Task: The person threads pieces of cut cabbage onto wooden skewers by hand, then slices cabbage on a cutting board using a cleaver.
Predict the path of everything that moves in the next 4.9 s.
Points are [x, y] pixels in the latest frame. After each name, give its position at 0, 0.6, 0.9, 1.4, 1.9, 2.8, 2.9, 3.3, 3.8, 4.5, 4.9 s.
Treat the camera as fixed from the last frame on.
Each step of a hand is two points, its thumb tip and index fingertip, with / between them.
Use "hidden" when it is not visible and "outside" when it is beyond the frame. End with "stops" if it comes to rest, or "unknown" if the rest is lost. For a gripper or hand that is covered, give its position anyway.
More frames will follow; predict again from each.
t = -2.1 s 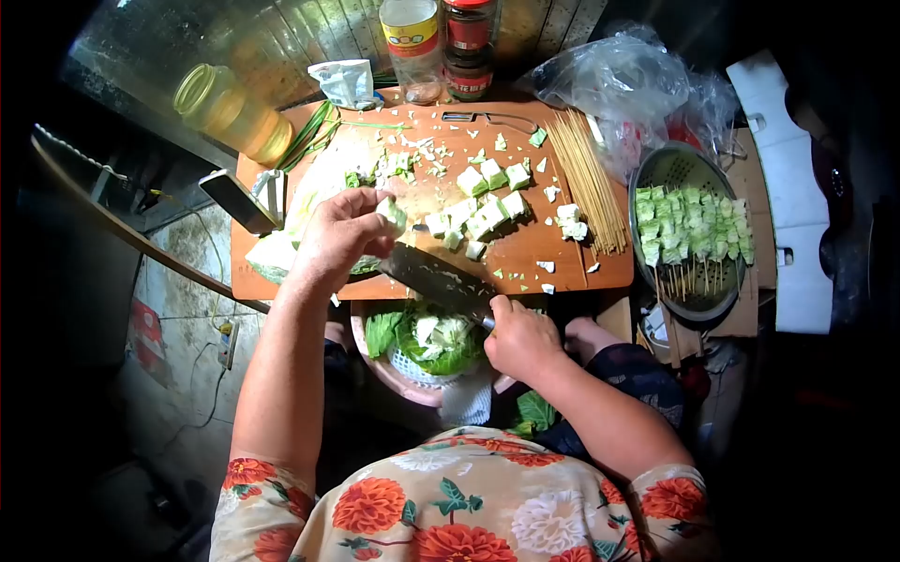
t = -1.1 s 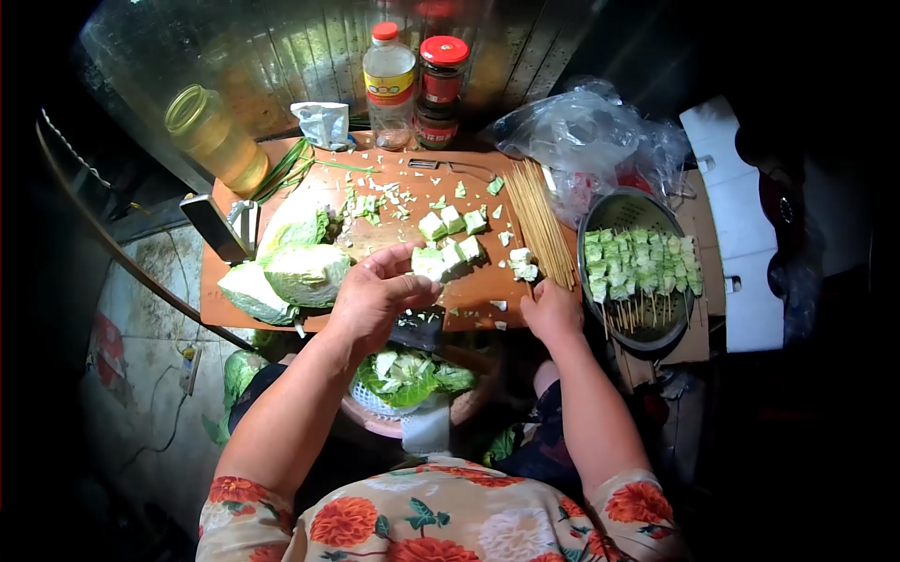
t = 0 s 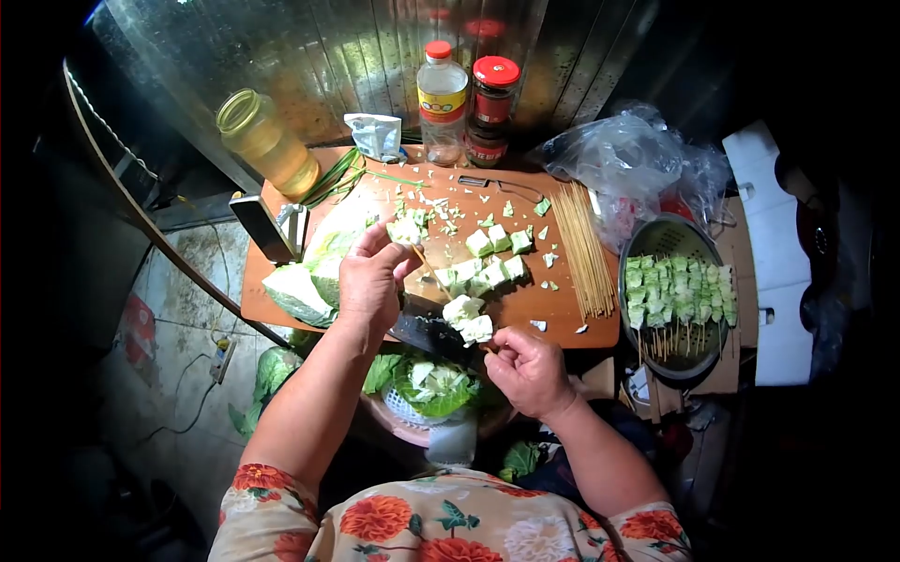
wooden skewer with pale cabbage chunks: [453, 301] [455, 293] [470, 285] [504, 273] [509, 271] [521, 270] [526, 269] [518, 273] stops
cabbage piece: [404, 232] [430, 243] [466, 276] [493, 257] [492, 258] [497, 258] [501, 258] [491, 260] stops
left hand: [405, 244]/[395, 219] [424, 258]/[425, 230] [453, 290]/[463, 268] [442, 269]/[440, 262] [464, 294]/[451, 284] [475, 305]/[465, 304] [477, 303]/[468, 300] [461, 294]/[452, 294] [453, 302]/[447, 293] [445, 274]/[436, 271] [442, 277]/[438, 267]
right hand: [487, 359]/[491, 351] [475, 354]/[481, 356] [491, 341]/[495, 346] [514, 322]/[515, 329] [516, 325]/[516, 328] [520, 329]/[520, 329] stops

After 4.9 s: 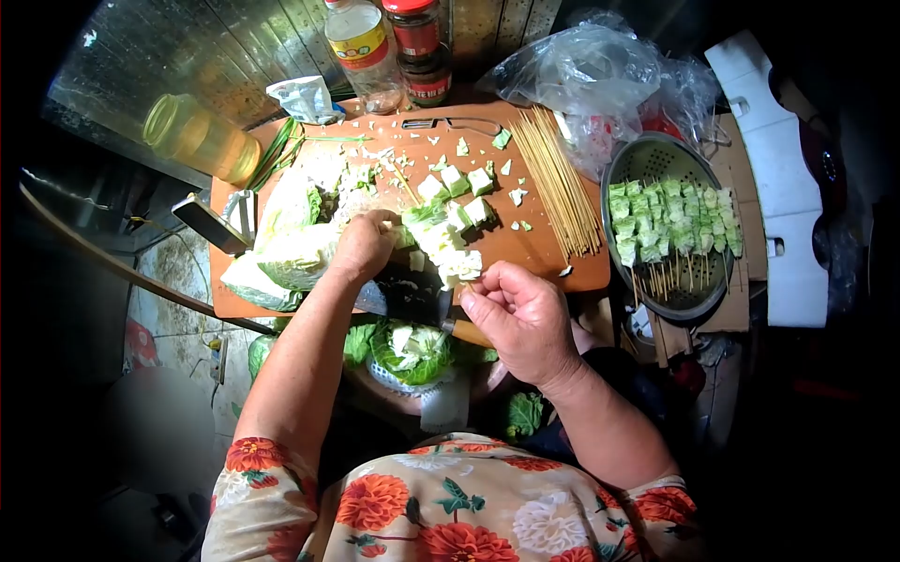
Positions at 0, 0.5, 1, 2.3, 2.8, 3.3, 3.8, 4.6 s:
wooden skewer with pale cabbage chunks: [435, 232] [435, 233] [416, 247] [440, 240] [460, 218] [465, 218] [469, 217] [418, 238]
cabbage piece: [423, 219] [424, 219] [410, 237] [433, 229] [454, 204] [458, 205] [462, 204] [411, 223]
cabbage piece: [392, 229] [393, 232] [375, 176] [423, 206] [447, 185] [452, 187] [455, 186] [403, 206]
cabbage piece: hidden hidden hidden hidden hidden hidden [421, 221] [372, 162]
left hand: [394, 236]/[391, 225] [393, 236]/[387, 231] [363, 188]/[362, 172] [402, 208]/[404, 203] [413, 236]/[402, 235] [393, 232]/[380, 223] [420, 227]/[409, 225] [376, 176]/[363, 160]
right hand: [467, 300]/[472, 297] [466, 299]/[472, 300] [458, 307]/[468, 310] [469, 305]/[476, 309] [489, 282]/[493, 290] [493, 288]/[496, 293] [497, 285]/[500, 290] [458, 305]/[468, 307]

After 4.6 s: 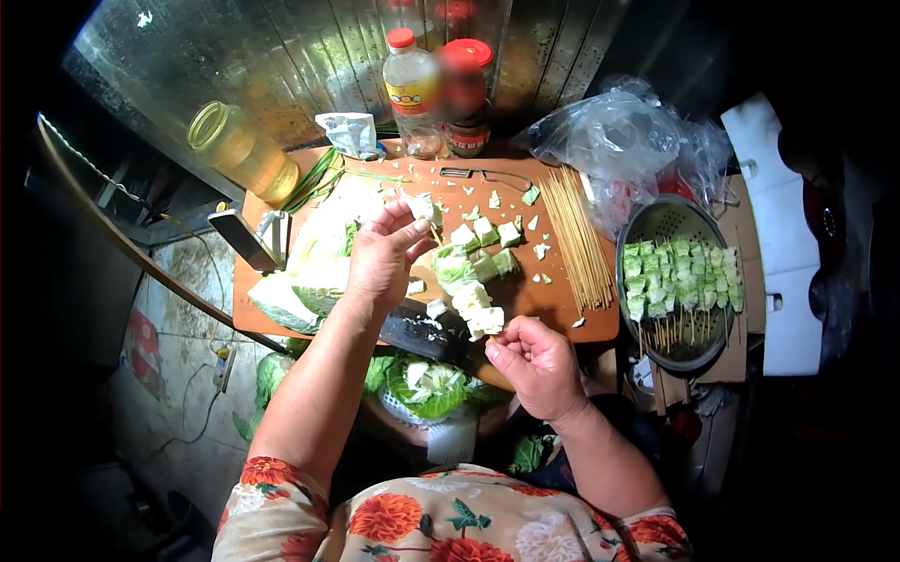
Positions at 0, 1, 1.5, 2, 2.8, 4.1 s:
wooden skewer with pale cabbage chunks: [460, 284] [468, 282] [431, 286] [431, 297] [436, 293] [699, 280]
cabbage piece: [454, 270] [463, 275] [427, 279] [427, 290] [434, 282] hidden
cabbage piece: [449, 254] [456, 257] [420, 261] [421, 271] [428, 267] hidden
cabbage piece: [420, 208] [445, 234] [410, 241] [412, 250] [418, 249] hidden
left hand: [423, 222]/[412, 205] [423, 243]/[431, 219] [382, 216]/[416, 219] [395, 226]/[421, 238] [369, 226]/[424, 226] [466, 291]/[471, 275]
right hand: [490, 346]/[498, 350] [491, 352]/[496, 350] [468, 354]/[477, 353] [459, 359]/[459, 358] [462, 362]/[460, 356] [685, 327]/[682, 329]

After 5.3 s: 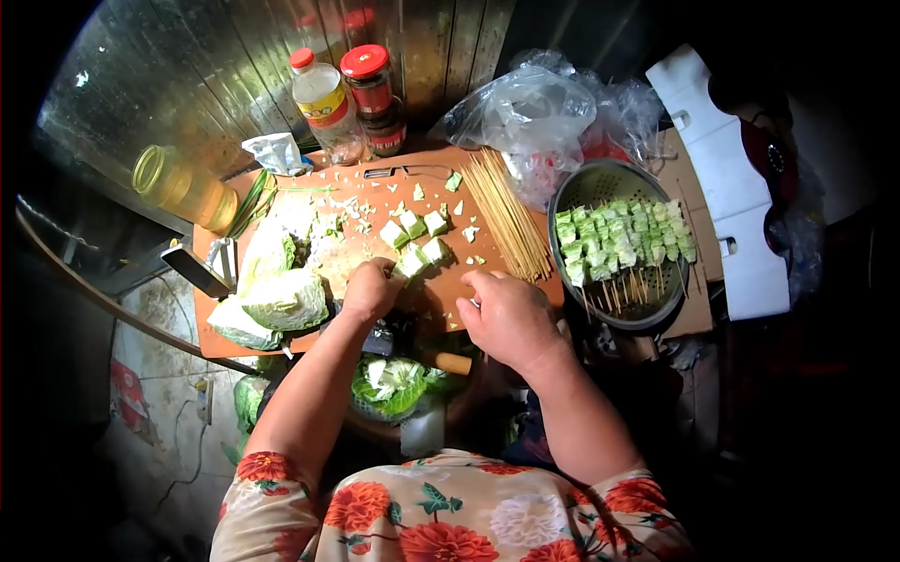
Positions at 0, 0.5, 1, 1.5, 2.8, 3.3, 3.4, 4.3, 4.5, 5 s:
wooden skewer: hidden hidden hidden [505, 214] [356, 275] [376, 247] [381, 240] [430, 218] [422, 222] [371, 267]
leafy cabbage piece: [395, 274] [393, 271] [374, 250] [362, 247] [315, 224] [390, 267] [402, 275] [452, 255] [446, 260] [399, 294]
cabbage piece: [412, 263] [412, 263] [412, 263] [412, 263] [412, 263] [414, 261] [414, 261] [417, 259] [416, 259] [335, 215]
left hand: [405, 279]/[396, 274] [404, 281]/[389, 278] [380, 257]/[369, 250] [367, 255]/[360, 235] [311, 235]/[307, 211] [385, 282]/[383, 254] [396, 294]/[396, 267] [421, 269]/[406, 254] [416, 267]/[402, 257] [327, 223]/[325, 210]
right hand: [464, 302]/[474, 290] [498, 273]/[505, 260] [503, 244]/[508, 254] [501, 257]/[511, 257] [393, 325]/[407, 330] [403, 303]/[412, 310] [411, 299]/[421, 306] [461, 279]/[468, 288] [456, 285]/[464, 290] [414, 319]/[430, 323]

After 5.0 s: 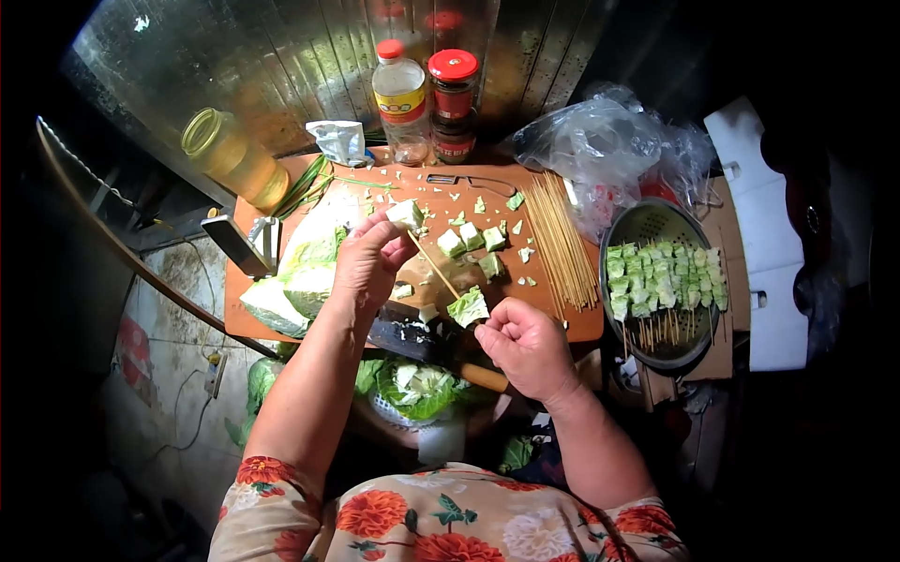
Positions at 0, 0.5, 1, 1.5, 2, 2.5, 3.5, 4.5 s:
wooden skewer: [442, 275] [440, 276] [451, 276] [487, 252] [537, 242] [514, 263] [433, 279] [502, 244]
leafy cabbage piece: [467, 306] [462, 310] [472, 309] [501, 282] [548, 274] [527, 292] [456, 309] [516, 276]
cabbage piece: [404, 215] [400, 214] [427, 229] [490, 258] [537, 248] [514, 267] [440, 284] [505, 250]
cabbage piece: [491, 266] [491, 266] [491, 266] [492, 265] [492, 264] [472, 247] [401, 217] [496, 222]
left hand: [396, 222]/[391, 208] [402, 227]/[386, 202] [420, 229]/[412, 219] [442, 241]/[443, 230] [487, 261]/[478, 252] [476, 246]/[475, 236] [393, 227]/[391, 207] [425, 219]/[425, 208]
right hand: [478, 334]/[492, 339] [470, 336]/[484, 340] [478, 335]/[488, 339] [505, 307]/[512, 316] [551, 301]/[555, 310] [536, 318]/[543, 324] [465, 333]/[478, 339] [521, 300]/[526, 309]

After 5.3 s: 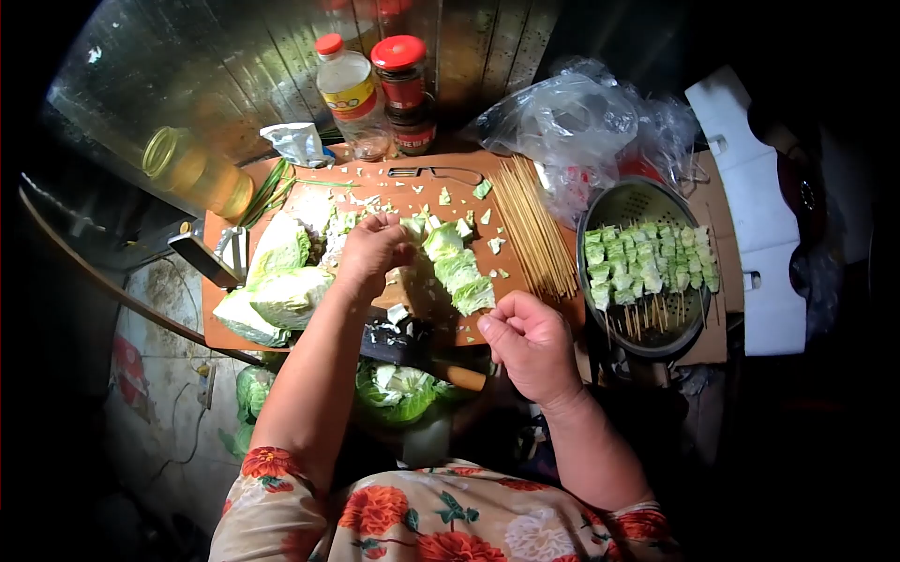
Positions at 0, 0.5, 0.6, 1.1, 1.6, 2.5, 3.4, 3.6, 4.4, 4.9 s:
wooden skewer: [453, 263] [395, 282] [391, 283] [414, 273] [400, 278] [388, 285] [397, 298] [405, 294] [528, 226] [528, 232]
leafy cabbage piece: [472, 295] [418, 311] [415, 313] [431, 306] [420, 308] [404, 311] [410, 326] [419, 320] [536, 267] [537, 273]
cabbage piece: [457, 270] [400, 286] [396, 289] [417, 278] [405, 283] [391, 288] [400, 303] [408, 297] [530, 234] [530, 241]
cabbage piece: [443, 243] [384, 261] [380, 262] [406, 254] [391, 260] [382, 268] [392, 282] [399, 276] [525, 202] [524, 211]
cabbage piece: [412, 228] [354, 215] [352, 215] [399, 232] [376, 241] [373, 251] [384, 266] [391, 262] [525, 180] [526, 187]
left hand: [405, 225]/[402, 225] [352, 221]/[348, 205] [350, 222]/[344, 206] [375, 235]/[382, 224] [349, 218]/[371, 227] [360, 211]/[384, 224] [370, 234]/[392, 250] [370, 228]/[402, 241] [483, 315]/[484, 298] [436, 230]/[434, 227]
right hand: [483, 321]/[490, 328] [433, 338]/[444, 342] [428, 341]/[439, 346] [436, 334]/[448, 341] [429, 333]/[440, 341] [417, 344]/[422, 343] [417, 341]/[409, 354] [426, 335]/[418, 348] [540, 286]/[516, 303] [543, 292]/[521, 308]

